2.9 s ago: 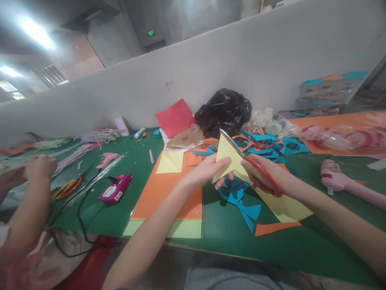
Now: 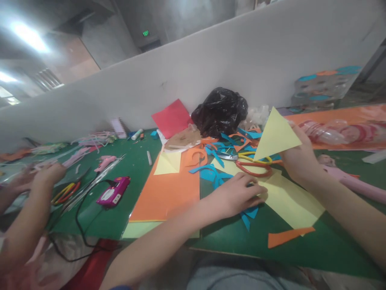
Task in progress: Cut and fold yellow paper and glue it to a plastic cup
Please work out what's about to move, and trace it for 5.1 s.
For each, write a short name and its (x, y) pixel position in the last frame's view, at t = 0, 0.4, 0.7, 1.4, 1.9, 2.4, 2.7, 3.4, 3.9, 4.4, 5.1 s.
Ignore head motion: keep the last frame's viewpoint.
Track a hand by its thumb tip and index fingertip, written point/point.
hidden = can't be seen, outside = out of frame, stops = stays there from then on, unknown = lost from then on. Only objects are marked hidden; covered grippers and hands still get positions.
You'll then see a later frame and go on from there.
yellow paper square folded into a triangle: (276, 137) (274, 139) (271, 140) (269, 141) (289, 137) (255, 157) (256, 160) (248, 158) (236, 155) (237, 158) (242, 158)
yellow paper square: (293, 203) (293, 203) (293, 203) (297, 207) (255, 156) (242, 142) (241, 150) (233, 158) (236, 166) (238, 167) (241, 164)
left hand: (266, 203)/(264, 195) (267, 204)/(262, 199) (273, 218)/(271, 202) (262, 199)/(271, 202) (238, 163)/(244, 163) (226, 153)/(232, 155) (224, 152)/(230, 156) (230, 156)/(234, 154) (226, 154)/(233, 158) (240, 164)/(241, 153) (228, 157)/(236, 153)
right hand: (269, 133)/(276, 134) (265, 139)/(275, 133) (262, 137)/(274, 134) (259, 141)/(271, 134) (277, 130)/(291, 126) (255, 146)/(257, 148) (255, 155)/(253, 151) (246, 153)/(250, 150) (251, 156)/(245, 159) (245, 158)/(240, 155) (247, 149)/(249, 149)

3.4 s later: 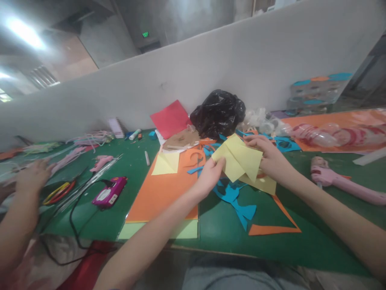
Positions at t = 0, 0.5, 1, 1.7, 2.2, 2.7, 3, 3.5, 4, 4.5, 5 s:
yellow paper square folded into a triangle: (246, 159) (234, 155) (235, 159) (240, 159) (240, 159) (235, 162) (238, 159) (237, 157) (237, 159) stops
yellow paper square: (231, 159) (235, 166) (237, 166) (240, 164) (240, 163) (235, 165) (238, 162) stops
left hand: (228, 156)/(232, 155) (224, 155)/(231, 159) (238, 165)/(239, 154) (226, 158)/(234, 154) (228, 154)/(233, 154) (234, 163)/(234, 155) (231, 161)/(231, 151) (230, 161)/(232, 150) (230, 160)/(232, 152) (234, 163)/(235, 154) (235, 165)/(236, 158)
right hand: (244, 154)/(247, 151) (248, 157)/(242, 160) (242, 159)/(238, 156) (245, 150)/(246, 150) (247, 152)/(244, 148) (238, 158)/(236, 149) (239, 151)/(244, 144) (241, 151)/(236, 148) (240, 154)/(236, 149) (242, 150)/(238, 152) (240, 151)/(240, 152)

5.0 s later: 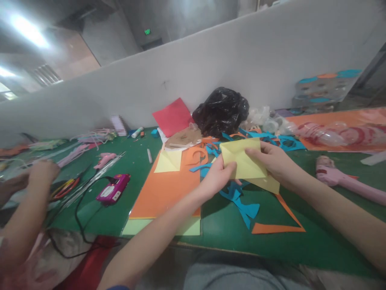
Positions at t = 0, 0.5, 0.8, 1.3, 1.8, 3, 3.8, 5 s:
yellow paper square folded into a triangle: (243, 158) (241, 158) (240, 160) (224, 145) (153, 162) (173, 157) hidden (217, 179)
yellow paper square: (243, 160) (241, 161) (240, 162) (224, 149) (153, 164) (173, 159) hidden (217, 180)
stack of creased yellow paper squares: (168, 161) (168, 161) (168, 161) (168, 161) (168, 161) (168, 161) hidden (217, 181)
left hand: (238, 163)/(239, 156) (232, 162)/(235, 152) (230, 156)/(234, 149) (210, 143)/(215, 142) (144, 162)/(142, 160) (167, 160)/(161, 152) unknown
right hand: (243, 149)/(243, 151) (243, 150)/(243, 152) (242, 152)/(242, 155) (250, 139)/(247, 148) (247, 142)/(245, 150) (242, 152)/(239, 155) (222, 170)/(222, 158) (223, 174)/(223, 179)

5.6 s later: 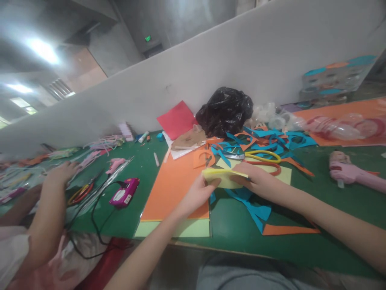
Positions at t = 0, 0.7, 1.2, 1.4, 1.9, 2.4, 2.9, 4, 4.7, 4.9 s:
scissors with red and yellow handles: (253, 159) (253, 159) (253, 159) (253, 159) (253, 159) (253, 149) (253, 149) hidden (270, 146) (270, 146)
yellow paper square folded into a triangle: (223, 174) (193, 166) (175, 161) (171, 163) stops
yellow paper square: (223, 176) (193, 167) (175, 162) (172, 164) stops
stack of creased yellow paper squares: (223, 176) (194, 168) (176, 163) (171, 165) stops
long yellow paper rectangle: (265, 172) (265, 172) (265, 172) (265, 172) (265, 172) (253, 172) (252, 172) (247, 157) (245, 141) (236, 144)
right hand: (230, 176)/(232, 182) (236, 165)/(235, 170) (256, 164)/(259, 162) (256, 164)/(260, 161) (254, 162)/(254, 159) (261, 152)/(261, 146) (265, 151)/(264, 145) (259, 158)/(242, 152) (272, 139)/(262, 137) (259, 149)/(251, 146)

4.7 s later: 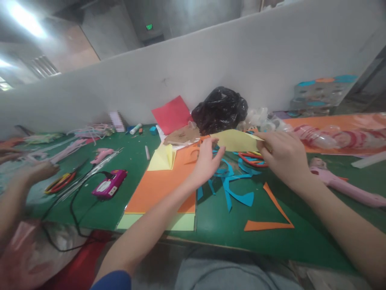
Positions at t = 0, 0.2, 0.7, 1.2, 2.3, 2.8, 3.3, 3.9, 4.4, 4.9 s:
long yellow paper rectangle: (236, 141) (227, 142) (217, 146) (217, 138) (217, 137) (224, 144) (228, 146) (225, 146) (220, 142) (229, 145)
left hand: (225, 147)/(220, 142) (225, 140)/(230, 143) (218, 143)/(221, 140) (219, 145)/(224, 140) (219, 147)/(221, 136) (235, 151)/(232, 145) (233, 150)/(229, 148) (231, 150)/(229, 146) (228, 146)/(225, 143) (229, 146)/(223, 142)
right hand: (261, 141)/(252, 139) (248, 150)/(241, 147) (231, 165)/(226, 167) (237, 153)/(237, 158) (236, 153)/(239, 161) (234, 151)/(240, 157) (235, 152)/(238, 158) (236, 152)/(235, 153) (233, 154)/(234, 154) (231, 156)/(227, 147)

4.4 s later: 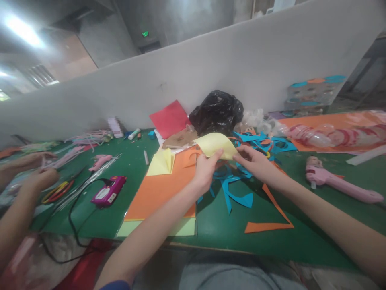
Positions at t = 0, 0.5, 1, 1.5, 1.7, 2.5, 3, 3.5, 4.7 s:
long yellow paper rectangle: (217, 146) (225, 148) (235, 144) (234, 143) (230, 147) (228, 148) (233, 142) (234, 141) (239, 138)
left hand: (226, 149)/(223, 146) (226, 149)/(220, 145) (234, 157)/(227, 147) (235, 157)/(226, 146) (233, 154)/(225, 145) (233, 153)/(225, 145) (236, 155)/(233, 156) (234, 155)/(230, 158) (241, 163)/(235, 168)
right hand: (231, 157)/(232, 156) (228, 158)/(224, 150) (237, 149)/(241, 157) (235, 150)/(236, 156) (233, 152)/(234, 159) (229, 157)/(230, 162) (233, 153)/(237, 158) (231, 154)/(238, 160) (235, 149)/(244, 157)

